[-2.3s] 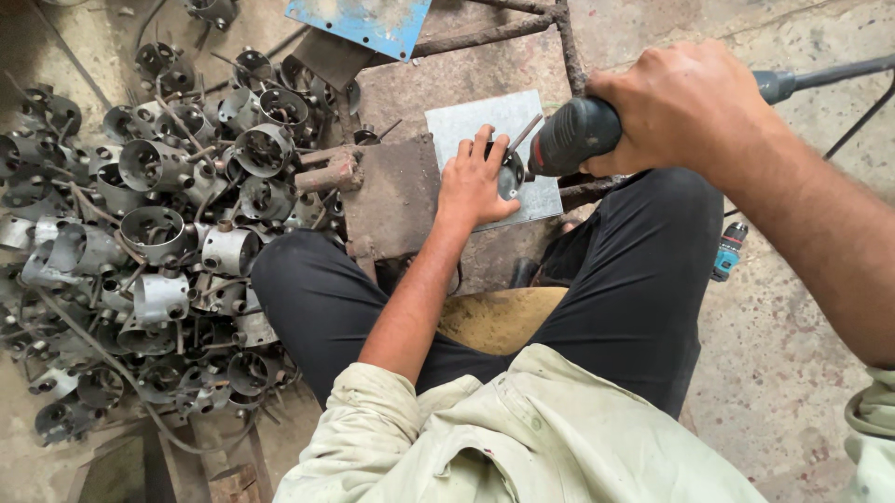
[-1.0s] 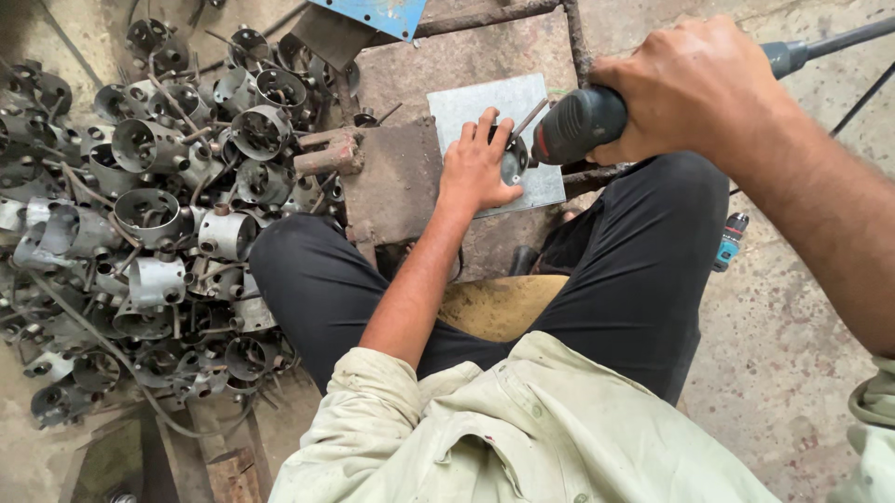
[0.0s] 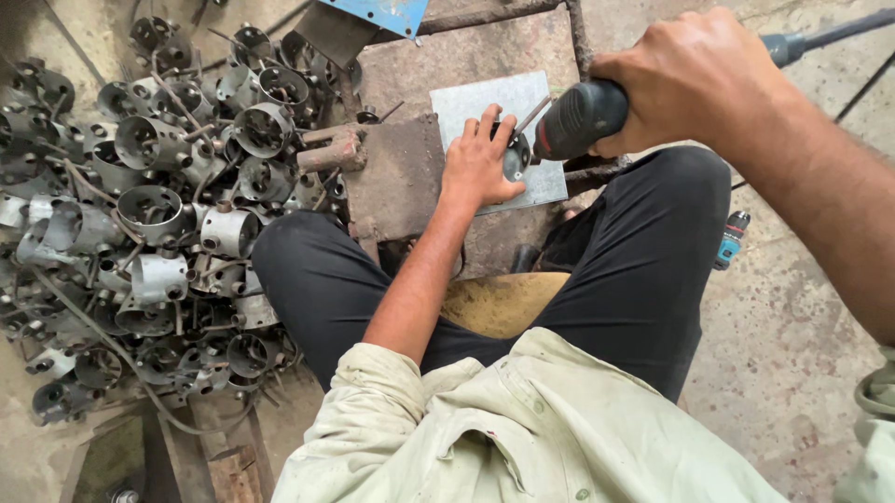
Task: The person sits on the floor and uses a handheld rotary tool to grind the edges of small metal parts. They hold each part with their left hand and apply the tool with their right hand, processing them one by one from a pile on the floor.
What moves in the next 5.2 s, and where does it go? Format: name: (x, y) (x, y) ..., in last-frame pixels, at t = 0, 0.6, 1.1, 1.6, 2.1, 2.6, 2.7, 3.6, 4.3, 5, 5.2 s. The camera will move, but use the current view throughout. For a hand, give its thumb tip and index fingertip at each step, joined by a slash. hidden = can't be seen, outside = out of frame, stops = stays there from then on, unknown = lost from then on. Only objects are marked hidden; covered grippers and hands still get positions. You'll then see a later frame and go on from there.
left hand: (514, 185)/(510, 117) (515, 184)/(510, 115) (514, 184)/(509, 115) (517, 183)/(512, 114) (515, 181)/(516, 116) (516, 180)/(516, 115) (517, 180)/(517, 114) (513, 180)/(541, 128) (611, 118)/(608, 32) (621, 105)/(625, 34) (624, 97)/(620, 29)
right hand: (601, 141)/(617, 84) (610, 142)/(619, 73) (656, 125)/(589, 69) (632, 149)/(597, 77) (613, 141)/(591, 79) (621, 132)/(594, 62) (621, 132)/(595, 63) (715, 93)/outside (679, 113)/(678, 31) (662, 112)/(658, 30) (659, 107)/(650, 29)

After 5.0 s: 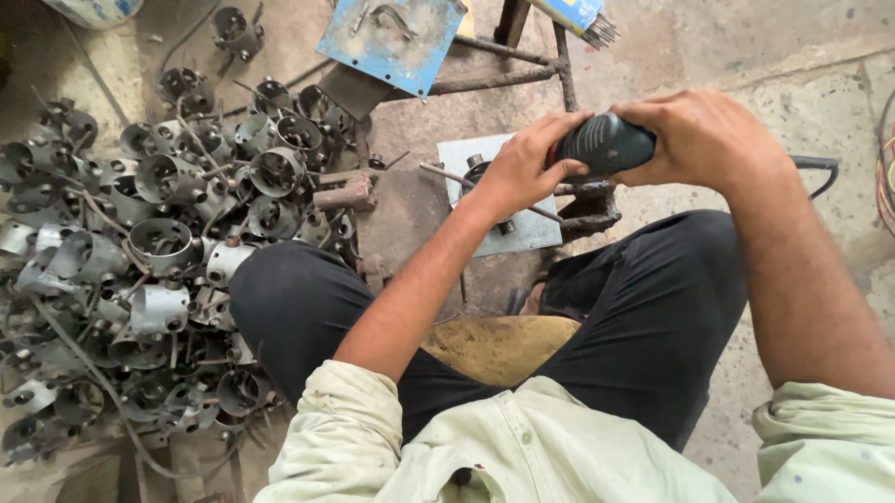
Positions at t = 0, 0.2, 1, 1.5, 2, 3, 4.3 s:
left hand: (586, 171)/(588, 112) (588, 165)/(584, 108) (578, 139)/(566, 88) (561, 136)/(555, 91) (511, 201)/(478, 163) (507, 224)/(475, 161) (506, 222)/(476, 160)
right hand: (621, 179)/(616, 111) (618, 175)/(609, 110) (611, 167)/(641, 107) (597, 161)/(628, 107) (567, 161)/(574, 102) (556, 157)/(558, 100) (563, 161)/(560, 101)

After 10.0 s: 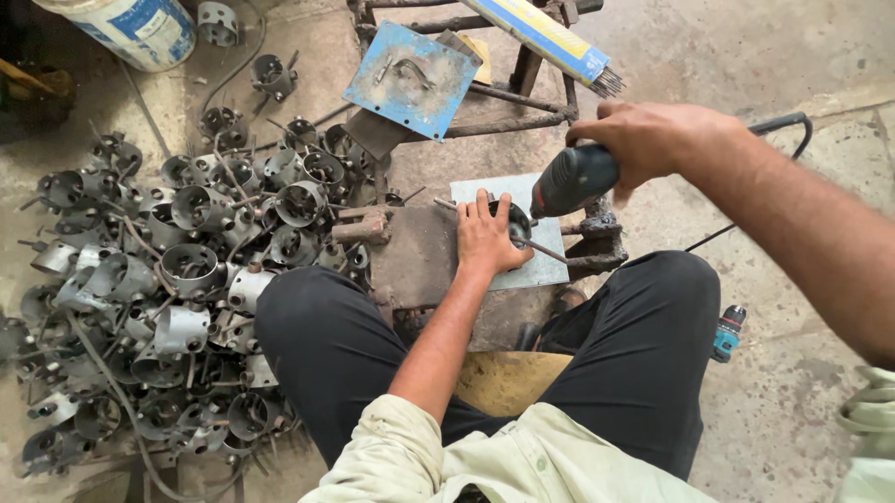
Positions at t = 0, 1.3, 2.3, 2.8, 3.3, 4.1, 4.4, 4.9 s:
left hand: (528, 253)/(503, 195) (527, 248)/(503, 191) (526, 252)/(511, 192) (526, 256)/(520, 207) (527, 253)/(536, 215) (526, 253)/(539, 214) (525, 253)/(538, 215) (528, 247)/(533, 204)
right hand: (619, 206)/(576, 145) (602, 202)/(584, 146) (638, 175)/(616, 110) (664, 220)/(652, 153) (636, 233)/(622, 174) (638, 231)/(626, 177) (638, 233)/(628, 176) (624, 223)/(618, 165)

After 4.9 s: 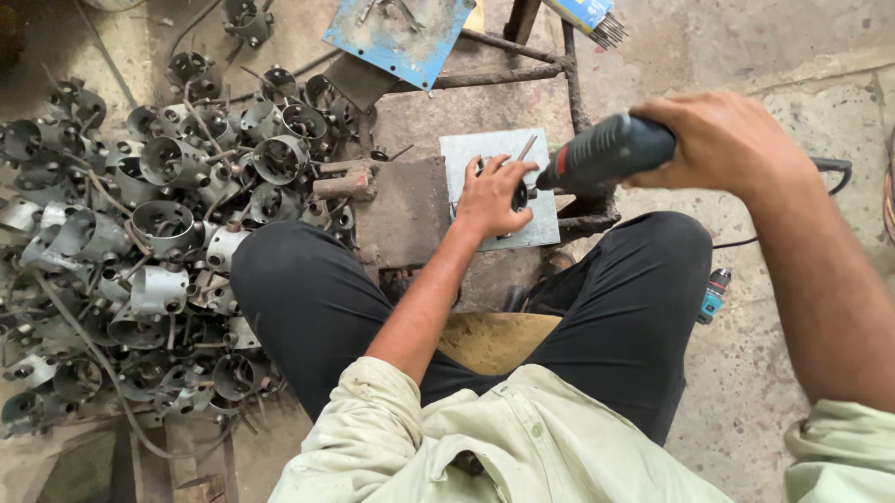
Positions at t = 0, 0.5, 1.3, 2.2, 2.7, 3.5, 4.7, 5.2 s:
left hand: (528, 208)/(535, 162) (597, 176)/(581, 97) (525, 223)/(510, 153) (526, 220)/(509, 162) stops
right hand: (634, 185)/(633, 120) (611, 168)/(616, 102) (608, 172)/(609, 120) (601, 178)/(605, 123) (601, 186)/(602, 130) (599, 181)/(613, 129) stops

